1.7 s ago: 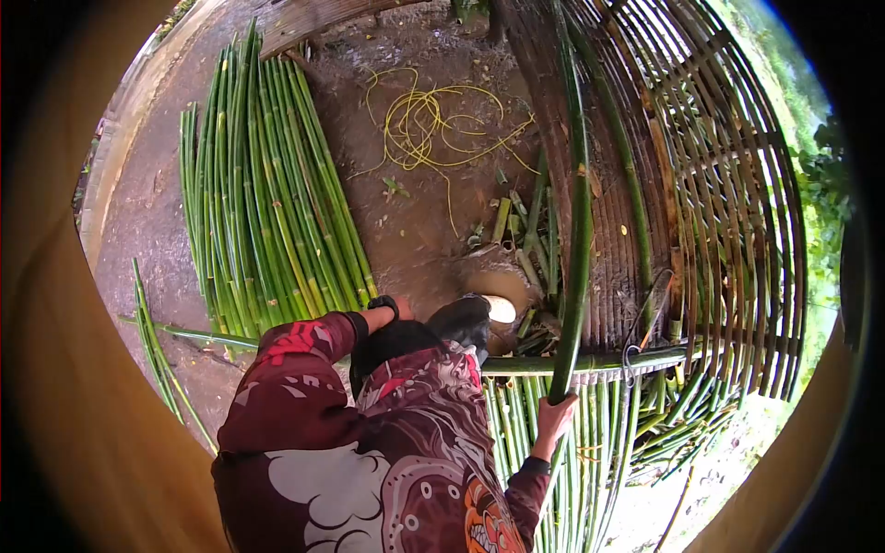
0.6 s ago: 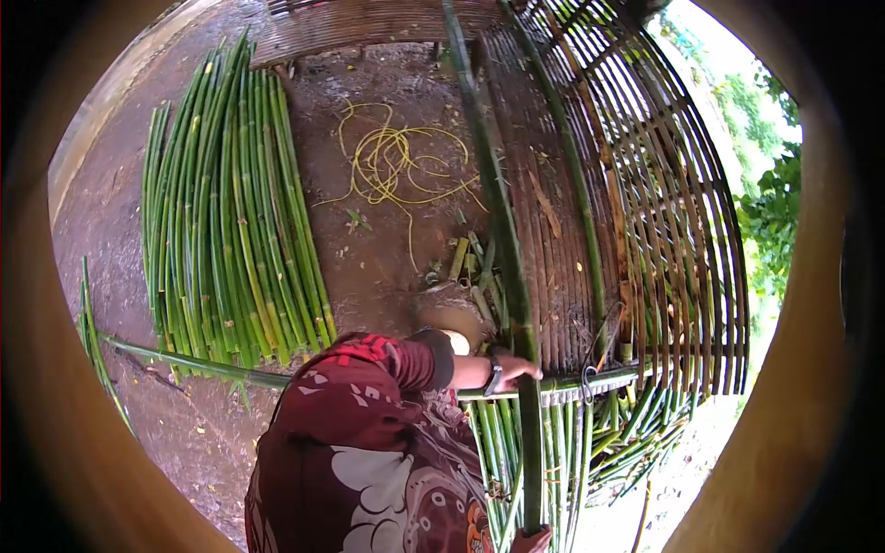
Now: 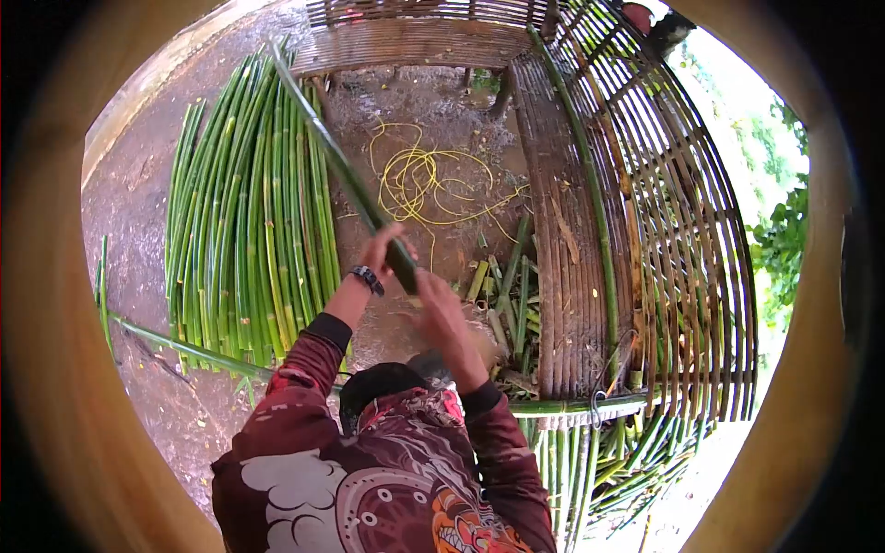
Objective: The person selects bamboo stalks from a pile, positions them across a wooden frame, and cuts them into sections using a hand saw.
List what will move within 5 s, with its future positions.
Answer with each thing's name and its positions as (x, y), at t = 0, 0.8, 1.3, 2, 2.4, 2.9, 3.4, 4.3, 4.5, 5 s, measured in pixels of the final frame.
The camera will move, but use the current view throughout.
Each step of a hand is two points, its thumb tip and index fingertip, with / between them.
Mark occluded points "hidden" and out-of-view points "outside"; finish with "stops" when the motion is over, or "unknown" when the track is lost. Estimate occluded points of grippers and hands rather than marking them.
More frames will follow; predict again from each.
green bamboo pole with a knotted joint: hidden (510, 528) (510, 528) (540, 534) (528, 500) (501, 380) (550, 350) (584, 277) (593, 277) (609, 277)
left hand: (393, 213)/(399, 232) (424, 314)/(425, 309) (486, 345)/(487, 341) (542, 495)/(556, 490) (533, 436)/(544, 437) (538, 329)/(560, 338) (537, 410)/(547, 412) (569, 217)/(562, 220) (592, 243)/(574, 228) (603, 250)/(584, 222)
right hand: (401, 306)/(419, 272) (440, 492)/(437, 498) (535, 442)/(524, 436) (535, 461)/(533, 456) (485, 481)/(483, 471) (486, 519)/(482, 511) (532, 401)/(538, 396) (568, 439)/(584, 440) (580, 428)/(596, 430) (606, 426)/(622, 425)

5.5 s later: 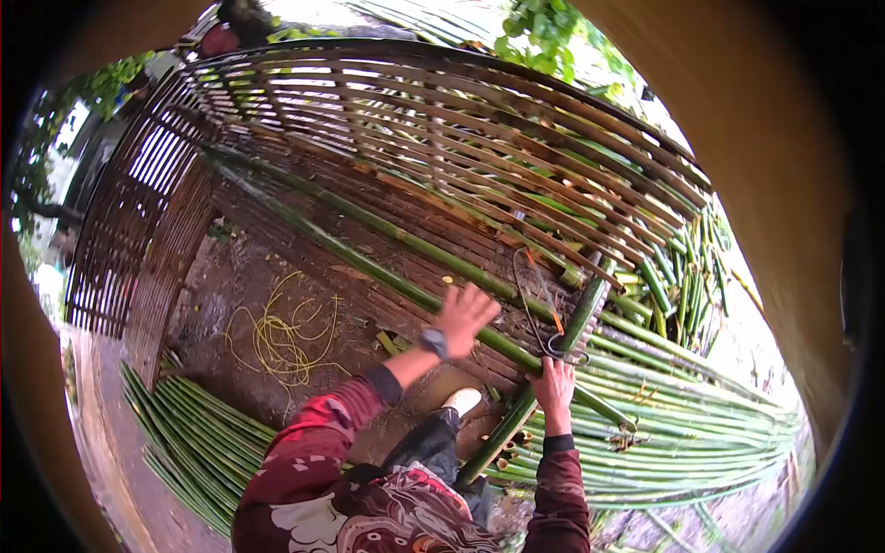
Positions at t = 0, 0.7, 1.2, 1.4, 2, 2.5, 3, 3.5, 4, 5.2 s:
bow saw with orange blade end: (541, 304) (546, 307) (583, 302) (593, 364) (564, 361) (586, 416) (581, 430) (588, 405) (587, 405) (585, 412)
green bamboo pole with a knotted joint: (415, 293) (410, 301) (461, 274) (467, 278) (465, 279) (472, 346) (483, 361) stops
left hand: (470, 322)/(497, 302) (502, 351)/(506, 349) (526, 306)/(530, 303) (517, 303)/(527, 298) (512, 311)/(521, 300) (520, 379)/(526, 373) (525, 391)/(526, 381) stops
right hand: (530, 376)/(546, 359) (550, 354)/(556, 337) (588, 363)/(591, 370) (574, 414)/(568, 422) (555, 399)/(550, 404) (568, 455)/(560, 462) (572, 462)/(565, 468) (588, 427)/(580, 434) (585, 432)/(577, 438) (581, 438)/(574, 444)

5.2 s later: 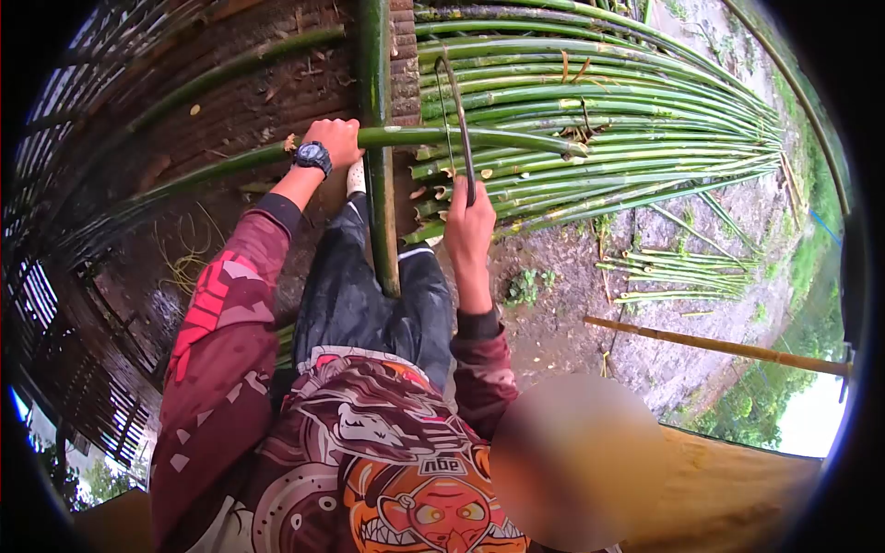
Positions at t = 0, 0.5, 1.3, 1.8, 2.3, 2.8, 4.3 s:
bow saw with orange blade end: (458, 130) (455, 122) (457, 127) (471, 191) (458, 128) (471, 181) (460, 111)
right hand: (462, 180)/(460, 191) (455, 184)/(453, 196) (457, 176)/(455, 189) (470, 256)/(465, 271) (454, 183)/(452, 198) (471, 247)/(469, 258) (459, 167)/(456, 179)

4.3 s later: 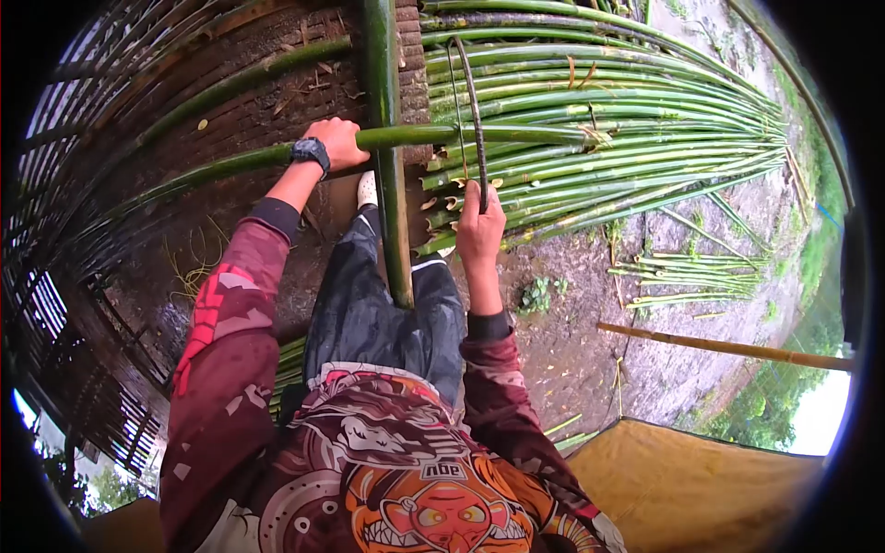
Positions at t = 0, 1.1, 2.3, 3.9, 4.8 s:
bow saw with orange blade end: (470, 122) (477, 198) (333, 64) stops
green bamboo pole with a knotted joint: (277, 155) (257, 161) (192, 227) hidden hidden
left hand: (362, 152)/(349, 142) (366, 150)/(352, 141) (270, 207)/(272, 208) (318, 356)/(316, 346) (283, 339)/(281, 340)
right hand: (472, 180)/(470, 191) (472, 225)/(477, 234) (497, 193)/(494, 179) (537, 298)/(537, 288) (477, 187)/(485, 191)

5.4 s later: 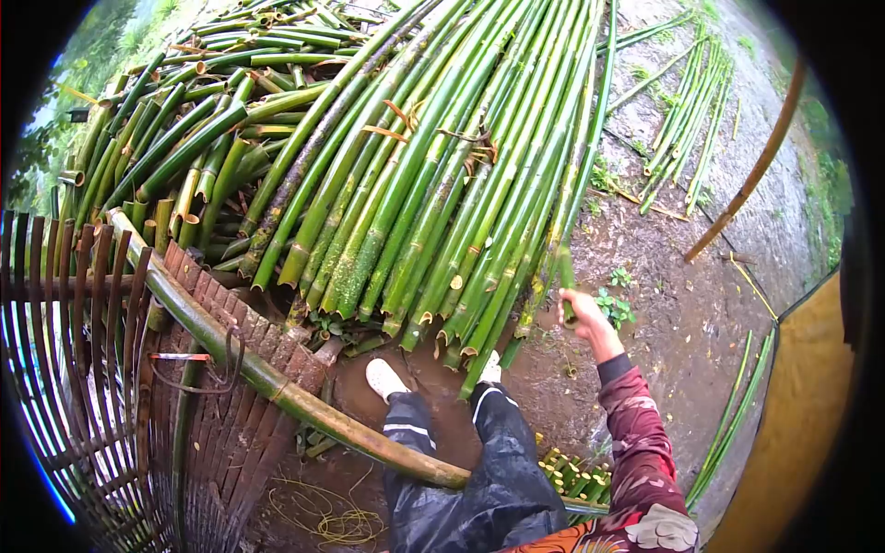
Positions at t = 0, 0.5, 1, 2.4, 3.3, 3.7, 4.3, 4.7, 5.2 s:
slender green bamboo pole: hidden (505, 176) (512, 188) (726, 322) hidden hidden hidden hidden hidden
long thick green bamboo pole: hidden hidden hidden hidden (542, 178) (560, 173) (595, 228) (413, 413) (291, 520)

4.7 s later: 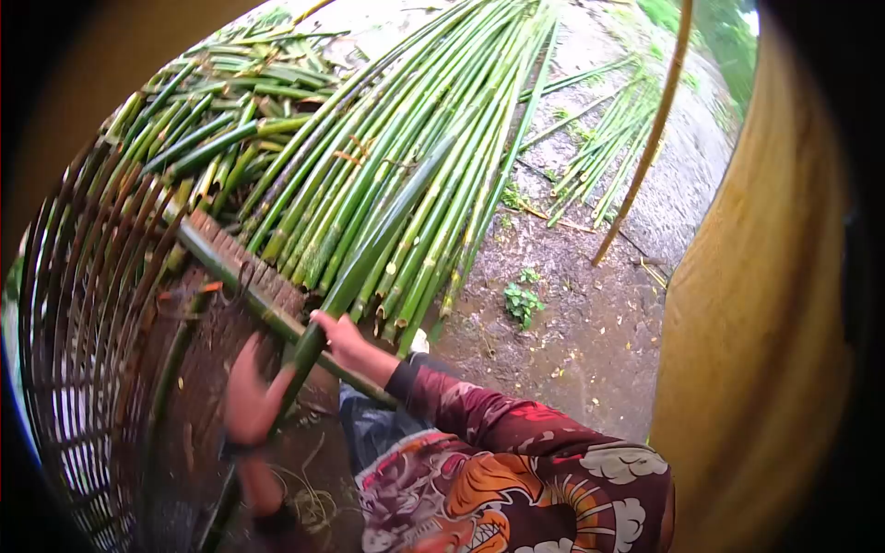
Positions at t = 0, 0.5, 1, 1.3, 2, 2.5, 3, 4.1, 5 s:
bow saw with orange blade end: (205, 293) (205, 293) (205, 293) (205, 293) (205, 293) (205, 293) (205, 293) (189, 293) (229, 306)
long thick green bamboo pole: (366, 256) (272, 392) (261, 439) (237, 403) (222, 379) (210, 340) (198, 338) (206, 361) (207, 304)
left hand: (287, 373)/(256, 335) (272, 407)/(258, 387) (234, 501)/(218, 483) (219, 433)/(206, 419) (202, 427)/(195, 413) (172, 409)/(169, 402) (181, 385)/(173, 371) (192, 393)/(186, 383) (173, 377)/(165, 364)
right hand: (315, 308)/(314, 316) (392, 270)/(389, 280) (369, 244)/(366, 249) (266, 331)/(269, 336) (322, 231)/(317, 238) (287, 218)/(281, 222) (259, 242)/(276, 237) (205, 275)/(194, 273) (237, 342)/(246, 339)

